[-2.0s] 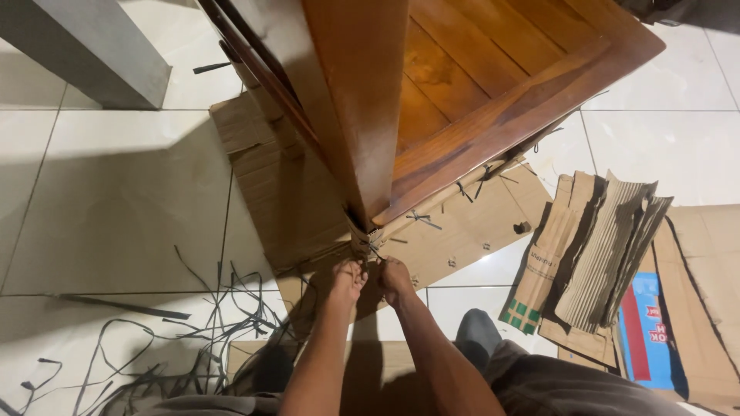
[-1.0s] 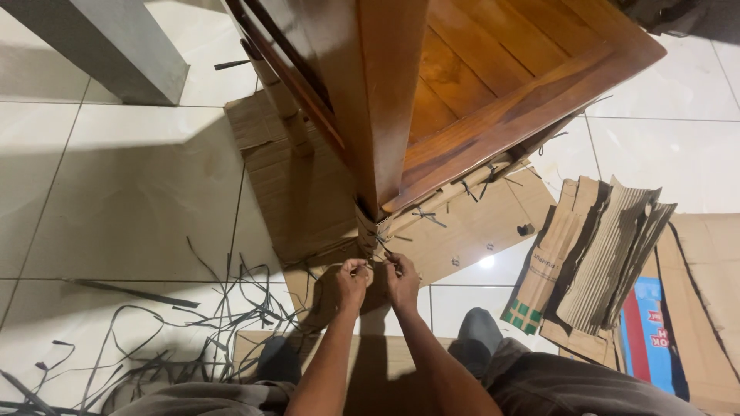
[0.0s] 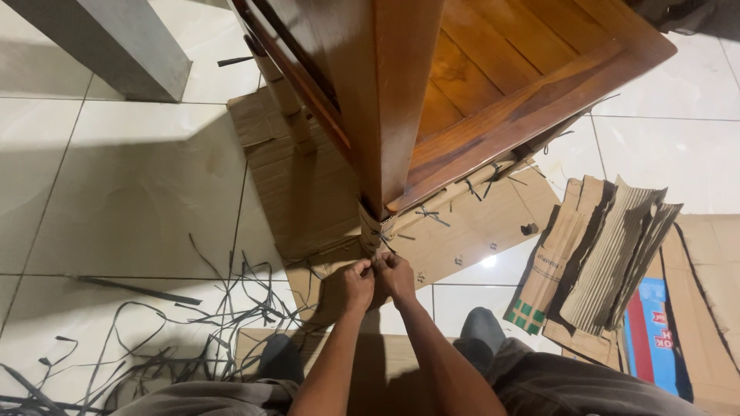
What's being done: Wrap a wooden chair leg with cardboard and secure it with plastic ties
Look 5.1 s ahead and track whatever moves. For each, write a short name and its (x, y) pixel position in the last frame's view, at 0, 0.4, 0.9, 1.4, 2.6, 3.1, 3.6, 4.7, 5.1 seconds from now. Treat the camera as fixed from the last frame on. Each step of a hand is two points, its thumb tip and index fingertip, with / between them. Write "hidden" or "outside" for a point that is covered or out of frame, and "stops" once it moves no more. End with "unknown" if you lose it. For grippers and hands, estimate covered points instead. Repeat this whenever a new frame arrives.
left hand: (372, 270)/(374, 265) (372, 273)/(375, 266) (366, 267)/(368, 263) (368, 266)/(369, 265) (370, 257)/(359, 261) (371, 261)/(370, 261) stops

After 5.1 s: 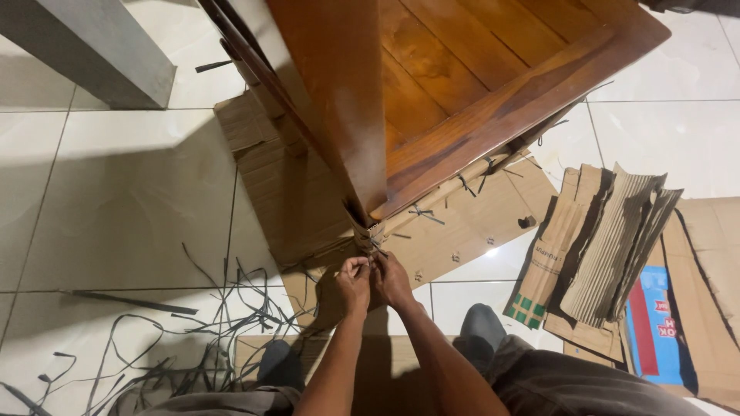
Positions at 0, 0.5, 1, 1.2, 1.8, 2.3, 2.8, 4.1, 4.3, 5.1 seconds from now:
left hand: (367, 265)/(367, 259) (365, 264)/(365, 259) (366, 262)/(364, 261) (365, 262)/(361, 263) (365, 262)/(362, 263) (360, 261)/(358, 261) (361, 263)/(360, 262) (359, 259)/(351, 265) stops

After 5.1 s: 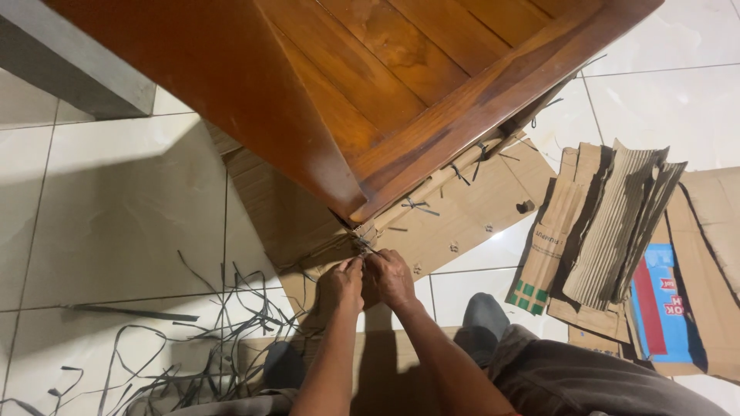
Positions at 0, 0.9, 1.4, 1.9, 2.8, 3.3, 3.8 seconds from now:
left hand: (360, 257)/(347, 261) (361, 261)/(362, 256) (360, 259)/(362, 257) (362, 253)/(360, 252) (360, 248)/(360, 248) (371, 246)/(374, 247) (373, 243)/(373, 243)
right hand: (369, 270)/(369, 265) (369, 262)/(369, 260) (370, 261)/(372, 262) (377, 257)/(379, 260) (376, 262)/(379, 266) stops

